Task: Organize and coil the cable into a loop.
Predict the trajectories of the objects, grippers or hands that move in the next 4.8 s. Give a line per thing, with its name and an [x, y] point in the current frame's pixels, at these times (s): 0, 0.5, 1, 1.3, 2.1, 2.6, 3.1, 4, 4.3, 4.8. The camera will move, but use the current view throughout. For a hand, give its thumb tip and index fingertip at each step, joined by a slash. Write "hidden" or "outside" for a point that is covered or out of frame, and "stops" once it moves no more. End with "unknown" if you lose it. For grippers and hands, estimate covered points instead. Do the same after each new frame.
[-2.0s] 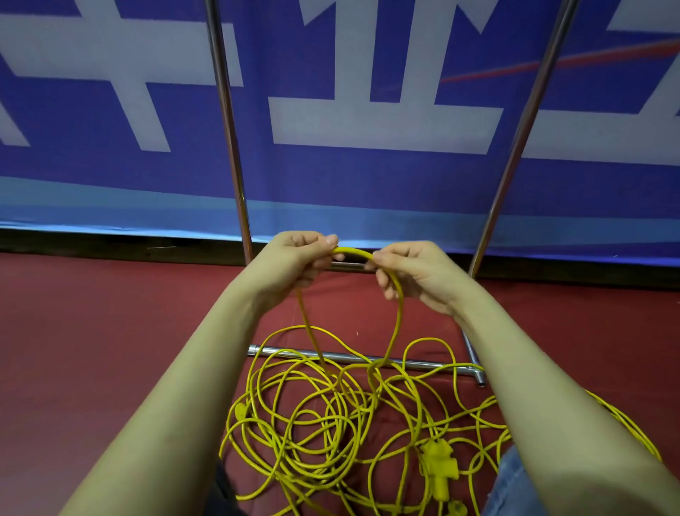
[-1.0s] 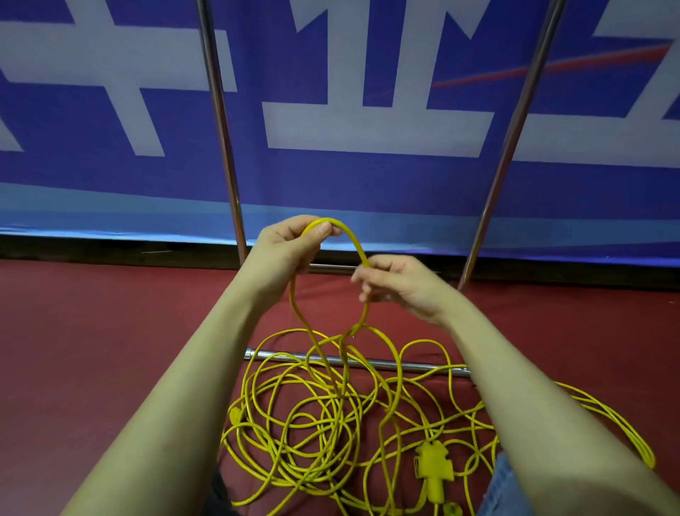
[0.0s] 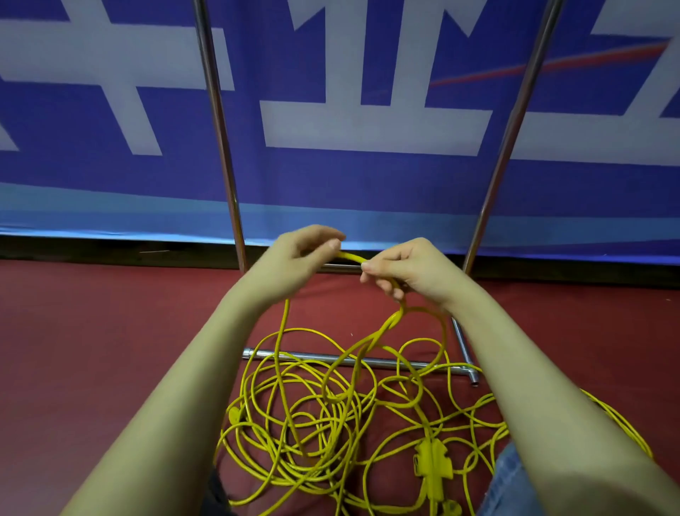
yellow extension cable: [348, 406] [346, 404] [346, 401] [347, 399] [347, 397] [351, 394] [354, 391] stops
left hand: [337, 243]/[345, 247] [314, 219]/[328, 236] [306, 205]/[331, 218] [309, 201]/[331, 213] [317, 238]/[332, 255] [335, 212]/[346, 222] [310, 234]/[322, 246] [361, 245]/[364, 253] [335, 217]/[348, 224] [338, 255]/[349, 260]
right hand: [361, 264]/[362, 280] [368, 294]/[364, 309] [404, 263]/[399, 274] [381, 279]/[376, 276] [378, 247]/[367, 254] [380, 274]/[375, 285] [410, 226]/[405, 247] [379, 246]/[377, 269] [382, 269]/[371, 279] [387, 263]/[386, 271]

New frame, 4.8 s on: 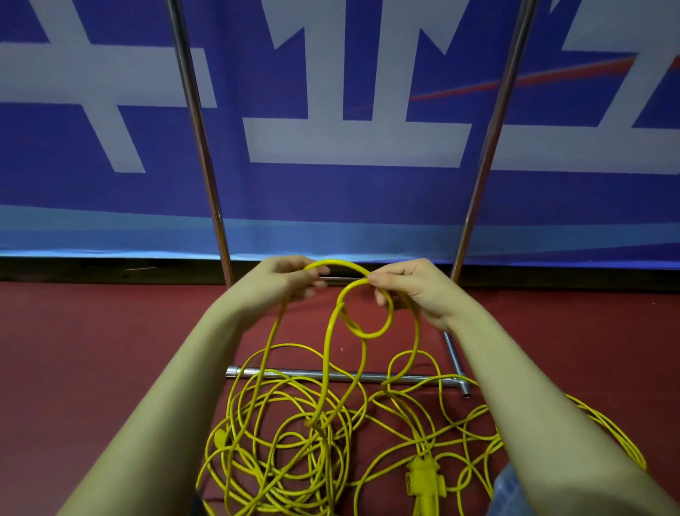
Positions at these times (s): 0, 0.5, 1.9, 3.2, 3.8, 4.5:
left hand: [317, 272]/[329, 276] [335, 268]/[329, 273] [324, 250]/[328, 259] [276, 233]/[293, 248] [338, 275]/[336, 293] [307, 221]/[314, 238]
right hand: [366, 278]/[365, 287] [376, 269]/[370, 275] [349, 260]/[341, 279] [372, 268]/[362, 280] [354, 274]/[348, 283] [373, 290]/[369, 299]

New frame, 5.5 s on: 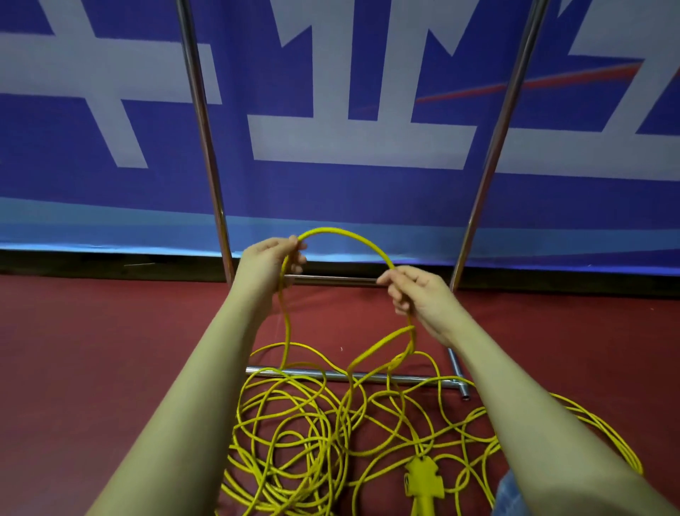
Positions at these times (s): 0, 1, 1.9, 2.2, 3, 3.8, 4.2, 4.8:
left hand: [295, 240]/[307, 249] [312, 225]/[322, 241] [344, 238]/[351, 253] [316, 249]/[328, 259] [323, 250]/[326, 255] [331, 250]/[330, 266] [342, 274]/[344, 276] [332, 236]/[344, 236]
right hand: [387, 273]/[377, 286] [366, 291]/[366, 291] [375, 302]/[371, 298] [389, 292]/[382, 291] [378, 301]/[369, 294] [376, 294]/[374, 284] [399, 260]/[389, 263] [371, 261]/[351, 273]

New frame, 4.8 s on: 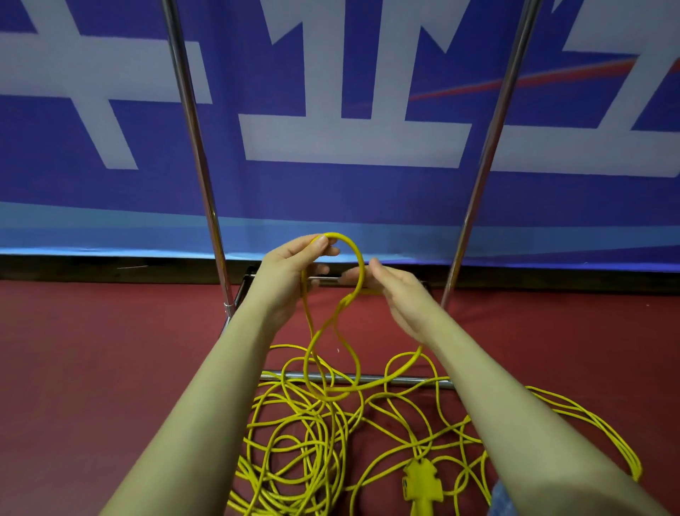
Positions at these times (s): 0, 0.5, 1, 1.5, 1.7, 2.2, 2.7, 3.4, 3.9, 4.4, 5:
yellow extension cable: [342, 419] [340, 420] [342, 421] [342, 420] [343, 420] [342, 418] [336, 418] [330, 421] [336, 423] [331, 421] [323, 424]
left hand: [325, 238]/[336, 238] [309, 262]/[320, 258] [338, 258]/[339, 261] [307, 276]/[314, 273] [326, 286]/[331, 292] [325, 270]/[331, 277] [311, 239]/[328, 241] [298, 254]/[312, 252] [343, 271]/[337, 283] [299, 231]/[304, 247] [310, 268]/[302, 266]
right hand: [365, 263]/[344, 275] [368, 266]/[360, 280] [358, 276]/[350, 291] [394, 270]/[382, 266] [397, 259]/[385, 253] [399, 258]/[392, 252] [396, 274]/[387, 276] [361, 259]/[355, 264] [344, 282]/[346, 287] [364, 264]/[354, 267] [367, 255]/[354, 282]

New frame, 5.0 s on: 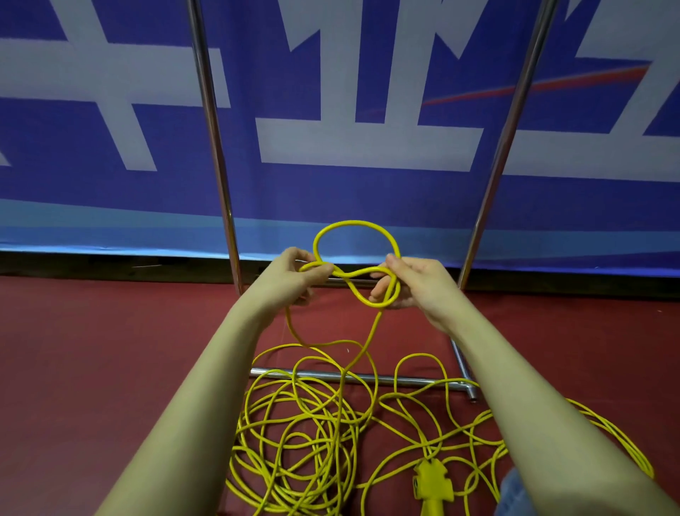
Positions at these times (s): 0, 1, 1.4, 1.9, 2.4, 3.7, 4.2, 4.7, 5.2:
left hand: [330, 267]/[322, 265] [359, 271]/[362, 277] [356, 322]/[359, 312] [382, 327]/[378, 315] [339, 258]/[334, 256] [364, 308]/[363, 303] [342, 264]/[340, 263] [340, 301]/[346, 302] [351, 293]/[350, 290]
right hand: [385, 255]/[372, 281] [389, 252]/[383, 261] [421, 217]/[396, 221] [455, 207]/[408, 210] [327, 292]/[334, 286] [448, 217]/[435, 219] [337, 290]/[341, 284] [417, 213]/[421, 218] [413, 234]/[406, 240]

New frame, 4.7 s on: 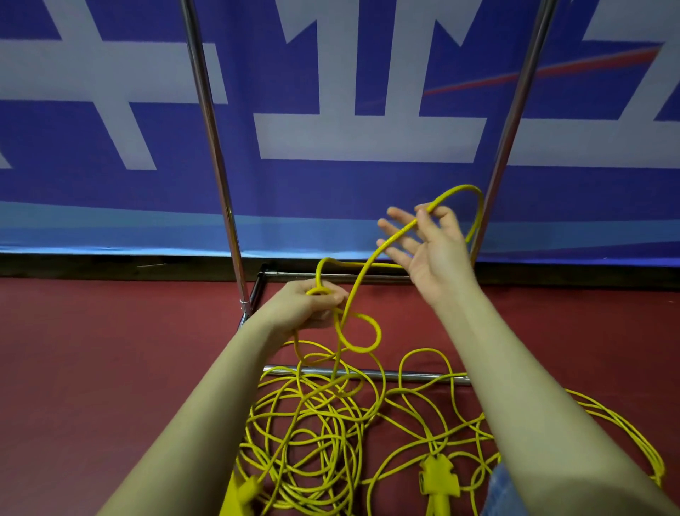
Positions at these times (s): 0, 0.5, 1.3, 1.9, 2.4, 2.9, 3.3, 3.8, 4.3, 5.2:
left hand: [341, 298]/[347, 300] [351, 290]/[350, 287] [324, 270]/[328, 269] [358, 292]/[368, 274] [364, 279]/[363, 275] [343, 248]/[341, 245] [331, 282]/[325, 272] [335, 294]/[331, 296] [337, 286]/[323, 281] [338, 261]/[311, 259]
right hand: [418, 207]/[421, 212] [414, 229]/[407, 235] [372, 239]/[364, 243] [416, 196]/[411, 196] [430, 208]/[413, 206] [348, 272]/[349, 263] [390, 220]/[388, 223] [412, 205]/[410, 206] [423, 203]/[418, 203] [344, 258]/[343, 253]

